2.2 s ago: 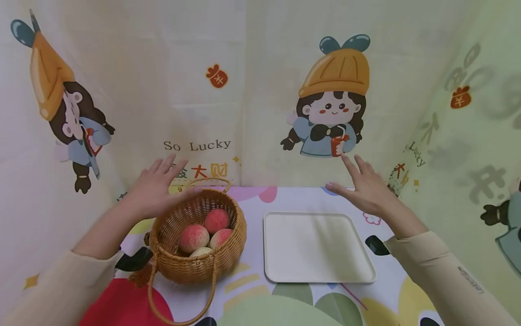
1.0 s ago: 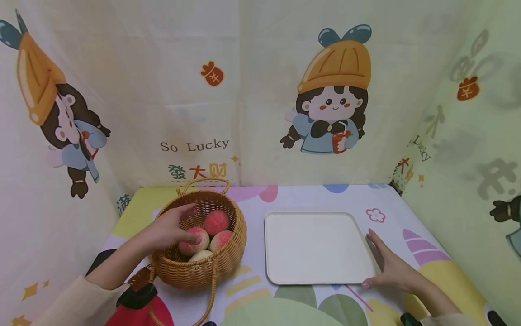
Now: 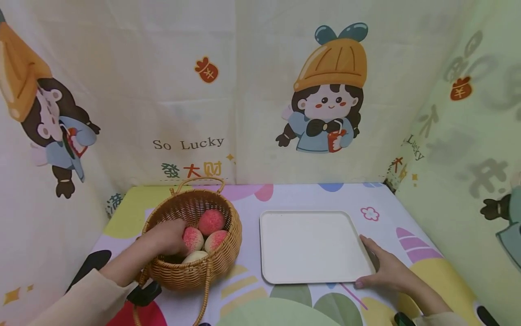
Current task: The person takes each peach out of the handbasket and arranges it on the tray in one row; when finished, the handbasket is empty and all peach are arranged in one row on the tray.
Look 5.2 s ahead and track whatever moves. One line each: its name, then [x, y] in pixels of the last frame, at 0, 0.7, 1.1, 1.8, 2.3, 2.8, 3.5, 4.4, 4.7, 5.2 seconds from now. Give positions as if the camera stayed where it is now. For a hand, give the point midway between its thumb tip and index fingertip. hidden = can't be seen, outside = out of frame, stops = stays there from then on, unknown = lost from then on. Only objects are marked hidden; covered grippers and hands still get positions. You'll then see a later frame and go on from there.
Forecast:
pink and cream peach: [191, 240] [206, 201] [242, 195] [283, 242] [281, 235] [278, 232] stops
pink and cream peach: [195, 257] [195, 257] [195, 257] [195, 257] [195, 257] [195, 257] [195, 257] [198, 246] [198, 242] [209, 192]
left hand: [183, 246] [203, 198] [242, 196] [286, 245] [281, 237] [279, 232] [227, 202] unknown

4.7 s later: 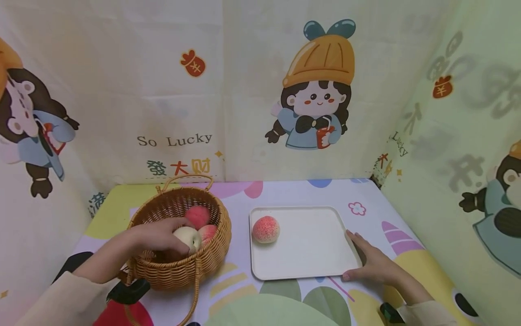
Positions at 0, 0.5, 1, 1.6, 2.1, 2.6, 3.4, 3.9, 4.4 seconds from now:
pink and cream peach: [186, 241] [197, 190] [265, 196] [294, 220] [294, 227] stops
left hand: [188, 245] [204, 187] [267, 196] [297, 224] [295, 232] [291, 234] unknown

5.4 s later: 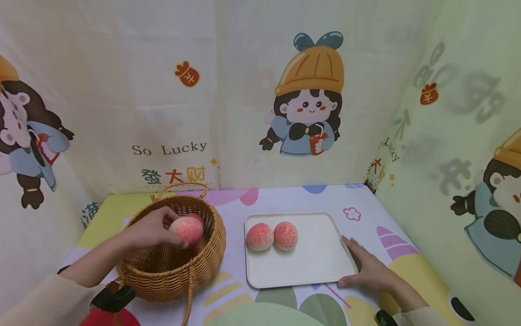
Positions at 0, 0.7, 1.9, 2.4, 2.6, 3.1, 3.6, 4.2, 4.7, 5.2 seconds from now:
pink and cream peach: [186, 231] [245, 192] [313, 230] [312, 231] [311, 233] stops
left hand: [179, 234] [245, 192] [314, 230] [313, 232] [312, 234] [313, 234] [310, 235] [294, 204] [198, 193] [177, 219]

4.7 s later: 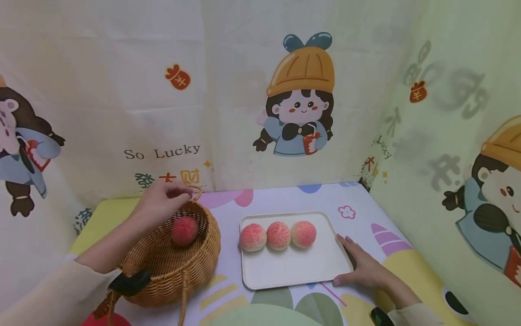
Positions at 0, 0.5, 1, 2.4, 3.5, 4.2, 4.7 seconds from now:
deep pink peach: [184, 231] [184, 231] [186, 231] [183, 211] [329, 219] [329, 228] [330, 232]
left hand: [190, 195] [171, 222] [177, 229] [184, 207] [331, 219] [330, 231] [330, 233]

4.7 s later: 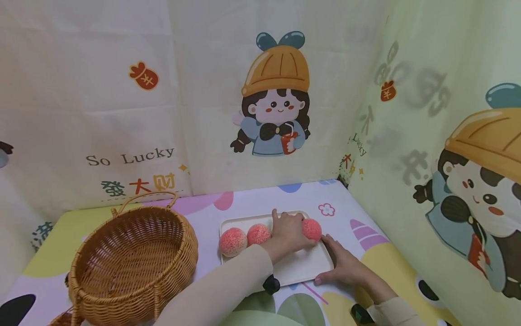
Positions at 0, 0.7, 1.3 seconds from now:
left hand: [310, 233] [289, 217] [192, 206]

